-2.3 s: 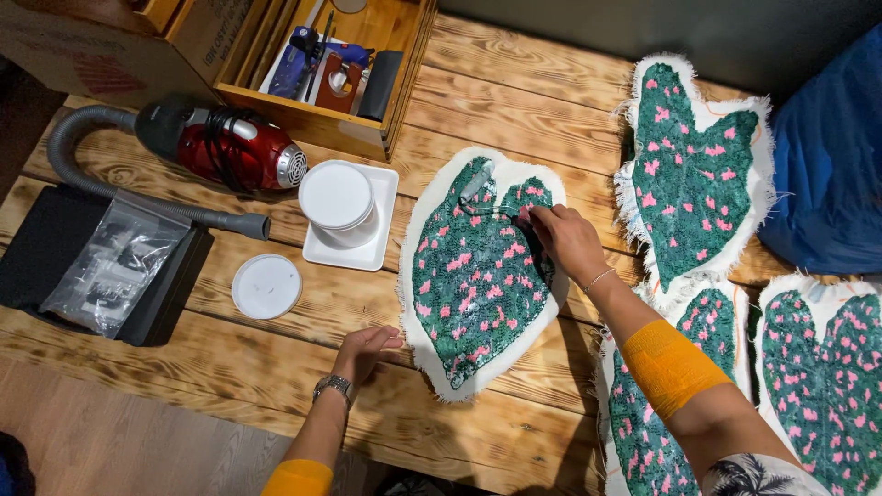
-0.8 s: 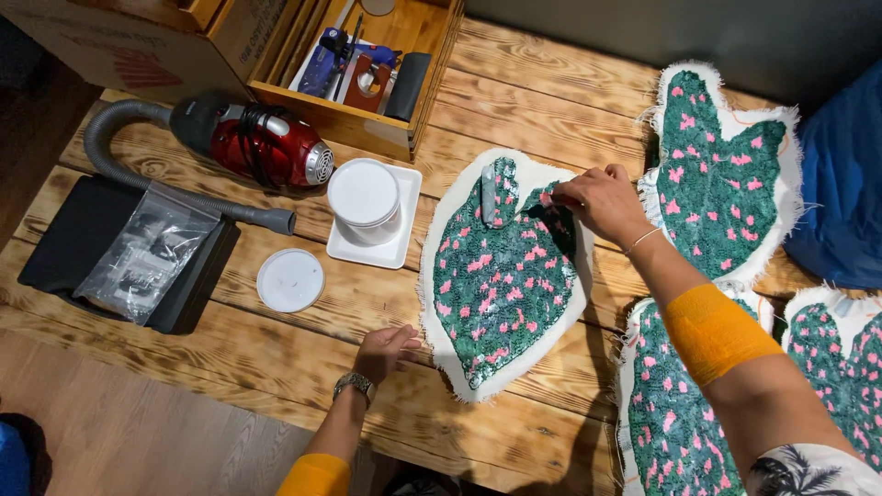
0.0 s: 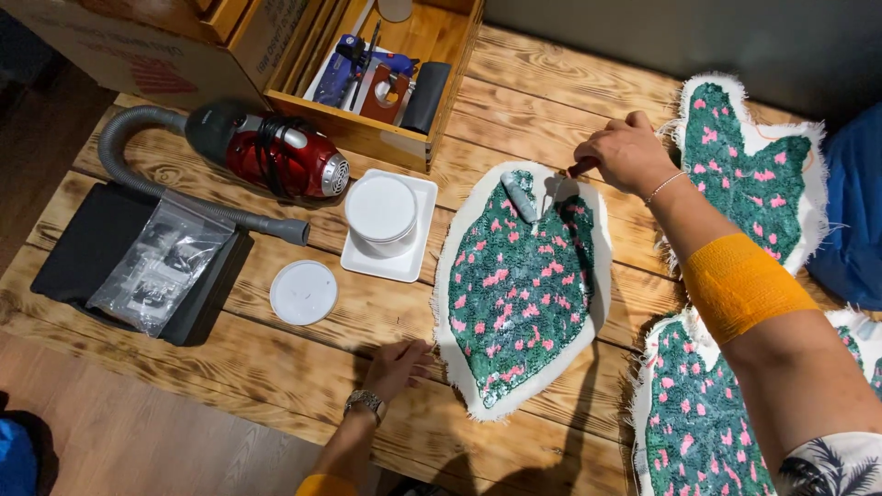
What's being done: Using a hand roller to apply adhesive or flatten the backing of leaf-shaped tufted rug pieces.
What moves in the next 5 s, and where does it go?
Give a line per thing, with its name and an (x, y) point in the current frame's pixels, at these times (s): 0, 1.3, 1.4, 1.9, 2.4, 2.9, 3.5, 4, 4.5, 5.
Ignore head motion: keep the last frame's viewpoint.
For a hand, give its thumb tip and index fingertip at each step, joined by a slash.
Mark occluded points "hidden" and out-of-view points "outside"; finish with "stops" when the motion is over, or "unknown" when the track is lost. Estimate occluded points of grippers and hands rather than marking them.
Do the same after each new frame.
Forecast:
small roller with red handle: (557, 180) (538, 203) (553, 206) (540, 207) (520, 214) (521, 231) (551, 229) (545, 214) (548, 214) (548, 205)
left hand: (420, 344)/(429, 349) (479, 201)/(470, 186) (474, 202)/(467, 191) (492, 172)/(482, 169) (514, 167)/(510, 168) stops
right hand: (586, 163)/(582, 167) (573, 206)/(576, 199) (592, 213)/(590, 205) (559, 235)/(564, 224) (524, 235)/(527, 231) (526, 253)/(530, 255) (548, 263)/(549, 263) (550, 233)/(527, 242) stops

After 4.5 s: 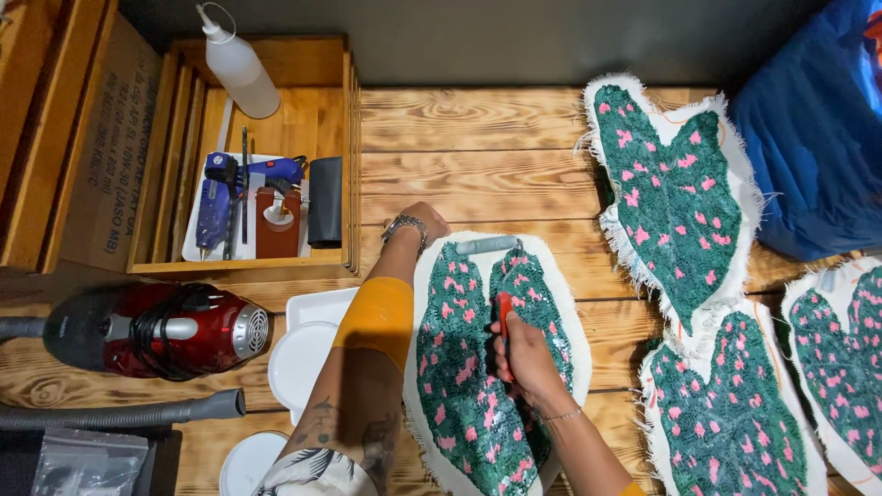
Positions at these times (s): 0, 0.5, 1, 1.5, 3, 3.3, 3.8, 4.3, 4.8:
small roller with red handle: (502, 291) (498, 283) (478, 336) (463, 340) (494, 319) (537, 395) (541, 353) (541, 349) (545, 327)
left hand: (448, 235)/(444, 233) (447, 232)/(445, 234) (449, 234)/(442, 232) (448, 231)/(444, 228) (448, 223)/(445, 224) (455, 222)/(451, 223) (496, 233)/(490, 237) stops
right hand: (511, 313)/(493, 333) (507, 310)/(496, 332) (487, 355)/(468, 379) (469, 365)/(451, 390) (512, 343)/(502, 373) (564, 416)/(549, 449) (549, 373)/(537, 398) (548, 372)/(534, 398) (553, 350)/(536, 374)

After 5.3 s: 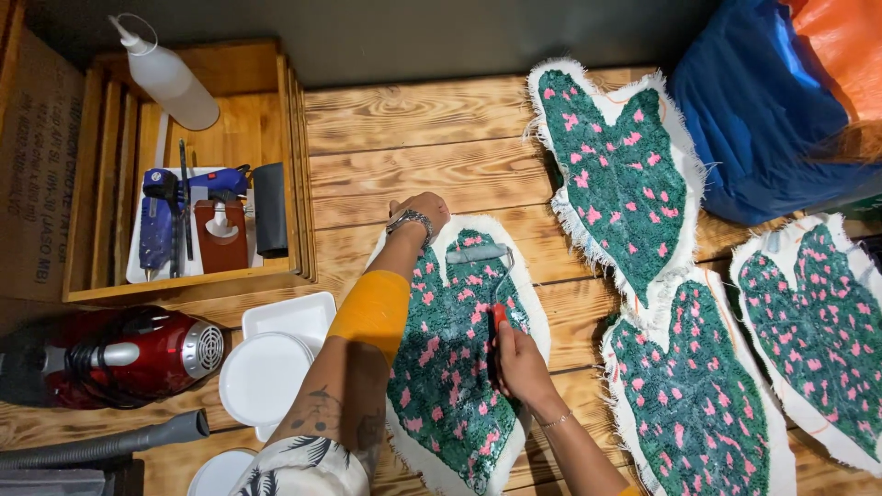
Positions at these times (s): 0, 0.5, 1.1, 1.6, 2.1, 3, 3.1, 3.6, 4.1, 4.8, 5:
small roller with red handle: (498, 300) (497, 316) (510, 343) (531, 269) (541, 272) (545, 270) (557, 288) (560, 287) (560, 291) (567, 303) (561, 298)
left hand: (449, 217)/(446, 223) (447, 216)/(445, 223) (447, 213)/(445, 216) (477, 216)/(470, 215) (474, 208)/(470, 213) (471, 206)/(469, 209) (472, 205)/(469, 208) stops
right hand: (503, 325)/(493, 353) (503, 343)/(496, 366) (523, 369)/(512, 396) (542, 289)/(532, 316) (559, 295)/(556, 325) (564, 291)/(564, 323) (580, 309)/(580, 340) (580, 311)/(579, 343) (574, 314)/(575, 349) (585, 329)/(587, 359) (581, 325)/(588, 357)

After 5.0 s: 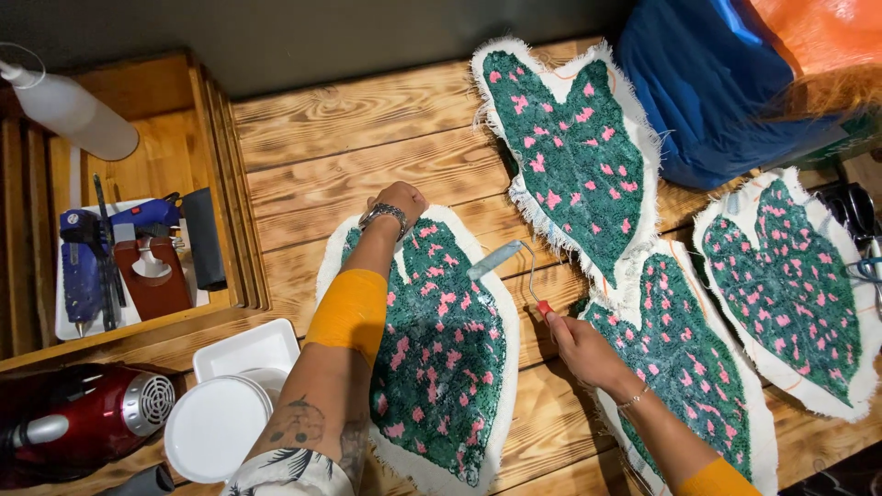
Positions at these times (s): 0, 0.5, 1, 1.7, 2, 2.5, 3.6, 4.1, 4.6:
small roller with red handle: (532, 293) (538, 299) (538, 307) (533, 320) (547, 369) (536, 363) (540, 411) (535, 421) (530, 415)
left hand: (427, 206)/(422, 211) (428, 207)/(421, 211) (428, 205)/(421, 211) (427, 207)/(419, 212) (424, 206)/(418, 211) (423, 206)/(416, 210) (500, 288)/(497, 281) (499, 279)/(496, 275) (495, 273)/(493, 270)
right hand: (554, 320)/(565, 350) (561, 323)/(568, 353) (562, 325)/(574, 357) (551, 350)/(548, 384) (559, 405)/(556, 432) (548, 399)/(547, 425) (544, 442)/(524, 468) (537, 455)/(525, 457) (537, 450)/(519, 458)

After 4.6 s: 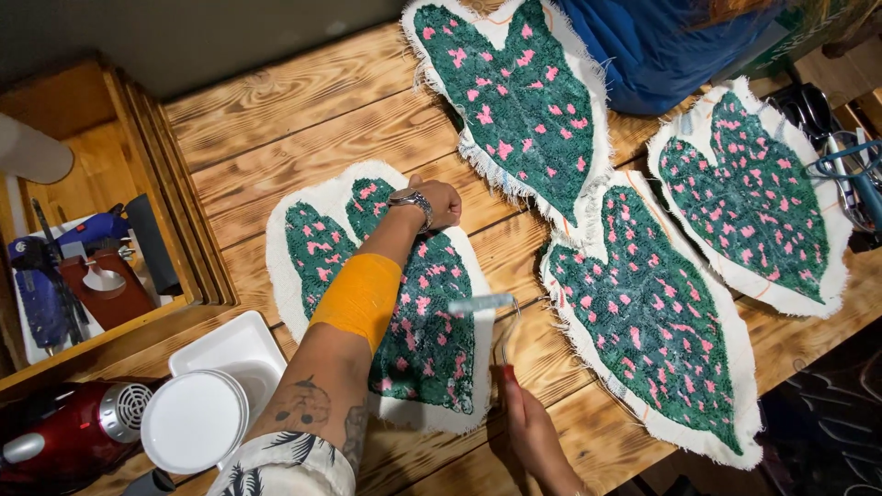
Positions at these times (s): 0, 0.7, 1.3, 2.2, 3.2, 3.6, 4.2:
small roller with red handle: (504, 354) (496, 307) (497, 310) (519, 388) (524, 386) (516, 421) (517, 417)
green and pink leaf-shaped rug piece: (389, 291) (388, 282) (392, 278) (382, 270) (391, 298) stops
left hand: (452, 224)/(450, 222) (454, 212)/(449, 216) (451, 203)/(450, 206) (479, 247)/(476, 248) (467, 293)/(456, 295) (453, 423)/(453, 439) (451, 425)/(451, 429)
right hand: (514, 385)/(500, 396) (504, 340)/(497, 371) (504, 337)/(497, 369) (525, 425)/(508, 424) (544, 420)/(539, 442) (537, 444)/(544, 477) (539, 447)/(538, 448)

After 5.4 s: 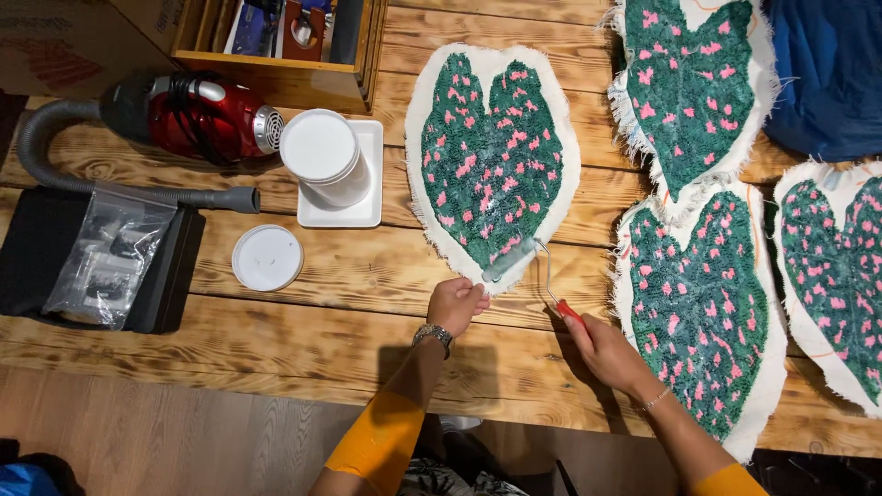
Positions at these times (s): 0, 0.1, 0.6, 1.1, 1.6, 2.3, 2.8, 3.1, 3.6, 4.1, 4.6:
small roller with red handle: (550, 292) (549, 293) (547, 293) (554, 306) (548, 320) (534, 300) (521, 239) (397, 188) (380, 171) (361, 157) (447, 184)
left hand: (481, 286)/(481, 293) (481, 286)/(481, 293) (481, 287)/(478, 294) (480, 289)/(477, 296) (481, 290)/(477, 297) (481, 292)/(475, 300) (476, 290)/(471, 300) (461, 278)/(459, 288) (451, 274)/(450, 279) (450, 272)/(448, 274) (447, 274)/(448, 271)
right hand: (569, 320)/(575, 329) (567, 320)/(572, 329) (568, 323)/(566, 334) (573, 333)/(570, 344) (562, 347)/(558, 370) (536, 324)/(525, 357) (518, 263)/(506, 294) (408, 213)/(421, 227) (393, 200)/(409, 225) (391, 175)/(372, 205) (482, 204)/(453, 228)

